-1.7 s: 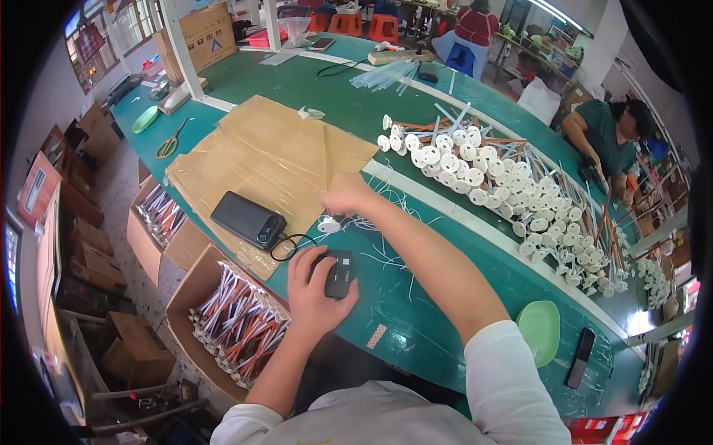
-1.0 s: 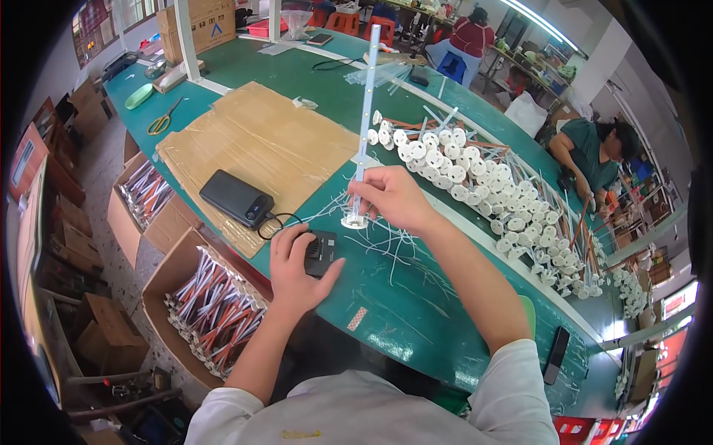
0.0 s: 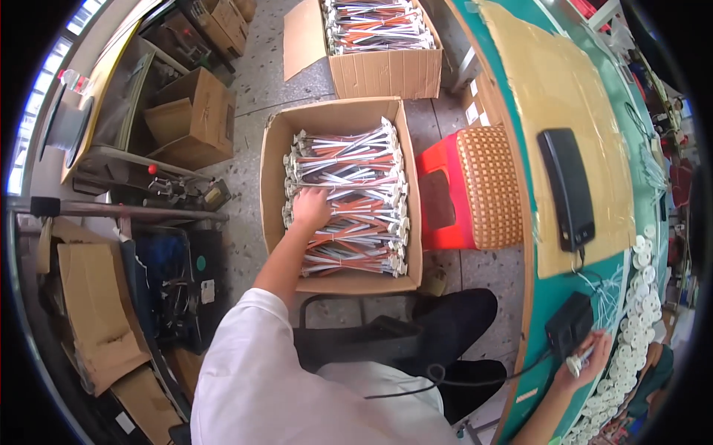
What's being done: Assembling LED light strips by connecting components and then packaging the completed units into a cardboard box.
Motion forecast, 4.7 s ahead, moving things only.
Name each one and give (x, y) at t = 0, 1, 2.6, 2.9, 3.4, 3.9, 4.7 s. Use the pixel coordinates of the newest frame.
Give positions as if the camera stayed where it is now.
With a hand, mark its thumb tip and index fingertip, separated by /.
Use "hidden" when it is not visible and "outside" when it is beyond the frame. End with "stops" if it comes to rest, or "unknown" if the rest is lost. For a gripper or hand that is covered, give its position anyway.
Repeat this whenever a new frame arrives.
LED strip with round white base: (596, 339) (583, 389) stops
LED strip with round white base: hidden hidden (572, 441) (571, 443) (591, 428) outside outside
left hand: (329, 206)/(328, 199) (504, 395)/(517, 390) outside outside outside outside outside
right hand: (605, 341)/(599, 335) (558, 396)/(559, 394) outside outside (541, 443)/(544, 440) outside outside

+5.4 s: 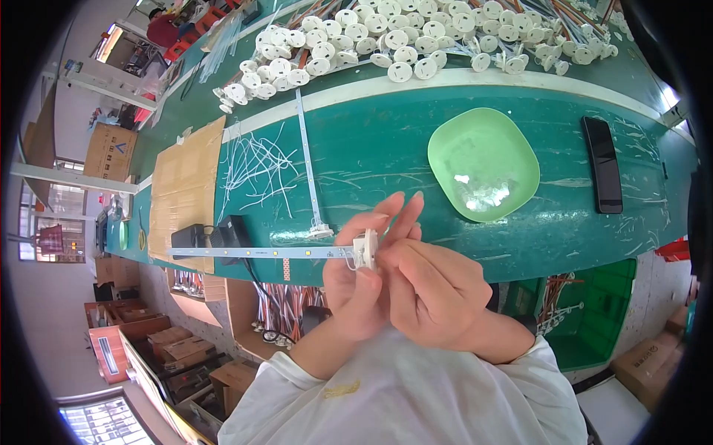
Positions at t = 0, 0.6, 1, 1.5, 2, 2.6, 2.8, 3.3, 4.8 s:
LED strip with round white base: (271, 253) (282, 238) (288, 225) (308, 221) (340, 120) (336, 172) (332, 164) stops
LED strip with round white base: hidden hidden hidden hidden hidden hidden hidden outside (280, 110)
left hand: (374, 274)/(384, 203) (355, 292)/(383, 214) (341, 263)/(380, 204) (313, 252)/(389, 198) (382, 231)/(365, 235) (372, 254)/(317, 261) (333, 78)/(314, 76) (317, 11)/(322, 9) (336, 263)/(339, 240)
right hand: (402, 254)/(396, 250) (396, 265)/(392, 261) (382, 258)/(379, 250) (396, 267)/(389, 254) (519, 207)/(521, 196) (524, 182)/(527, 177) (515, 195)/(516, 189) (521, 186)/(528, 180) (502, 243)/(505, 239)

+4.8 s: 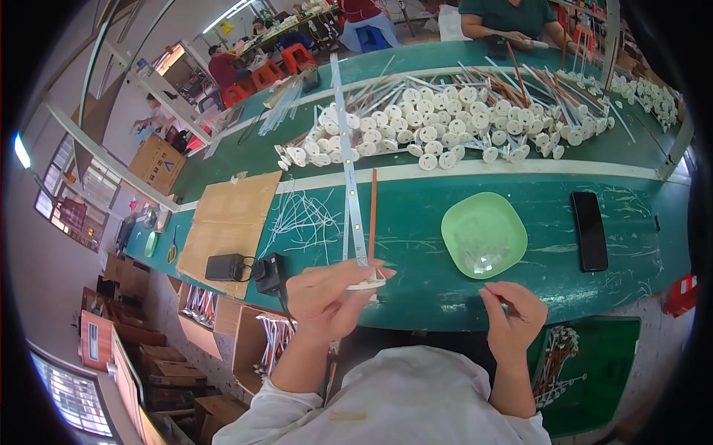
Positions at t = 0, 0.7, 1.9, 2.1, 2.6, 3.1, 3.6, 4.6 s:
LED strip with round white base: (350, 178) (341, 212) (357, 224) (374, 215) (373, 215) (375, 225) stops
LED strip with round white base: hidden hidden hidden hidden hidden (385, 73) (415, 211) (384, 222)
left hand: (369, 281)/(374, 265) (400, 295)/(407, 263) (393, 282)/(396, 256) (385, 279)/(391, 257) (392, 288)/(388, 276) (391, 298)/(390, 289) (428, 300)/(449, 268) (414, 304)/(426, 278)
right hand: (491, 291)/(492, 287) (424, 290)/(432, 282) (421, 273)/(422, 266) (419, 277)/(419, 273) (433, 93)/(433, 84) (427, 90)/(427, 87) (442, 304)/(456, 290) (487, 257)/(484, 245)

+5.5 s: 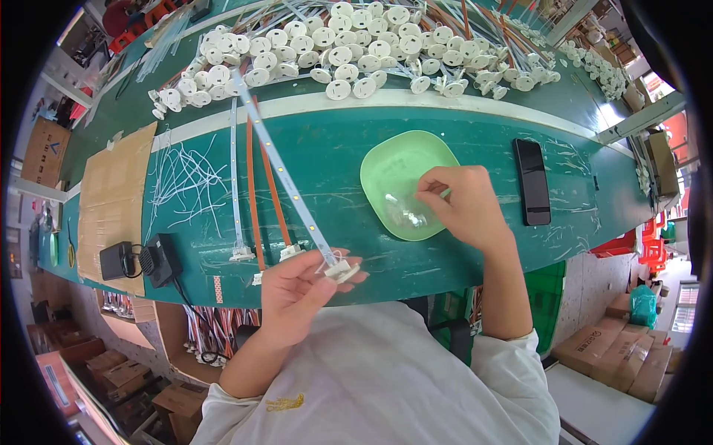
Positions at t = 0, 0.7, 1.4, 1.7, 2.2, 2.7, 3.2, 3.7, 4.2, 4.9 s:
LED strip with round white base: (283, 178) (316, 171) (313, 202) (324, 205) (290, 175) (308, 171) (272, 179) stops
LED strip with round white base: hidden hidden hidden hidden hidden hidden hidden (332, 54) (335, 168) (267, 183)
left hand: (332, 280)/(343, 249) (299, 253)/(367, 224) (346, 273)/(383, 229) (372, 284)/(393, 235) (379, 288)/(378, 235) (334, 261)/(323, 254) (322, 248)/(303, 262) (341, 241)/(352, 222) (362, 288)/(375, 249) (338, 300)/(339, 252)
right hand: (430, 199)/(430, 193) (360, 304)/(359, 291) (412, 282)/(413, 278) (409, 280)/(417, 273) (405, 283)/(408, 275) (436, 224)/(443, 214) (349, 14)/(341, 3) (384, 87)/(381, 64) (396, 282)/(388, 270) (407, 202)/(406, 192)

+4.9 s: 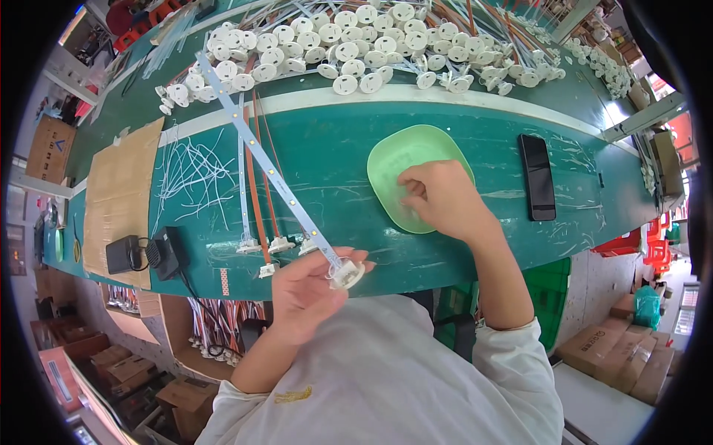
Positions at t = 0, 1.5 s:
LED strip with round white base: (273, 176) (297, 221)
left hand: (342, 291)/(344, 244) (353, 275)/(344, 228)
right hand: (412, 195)/(411, 185) (381, 260)/(383, 253)

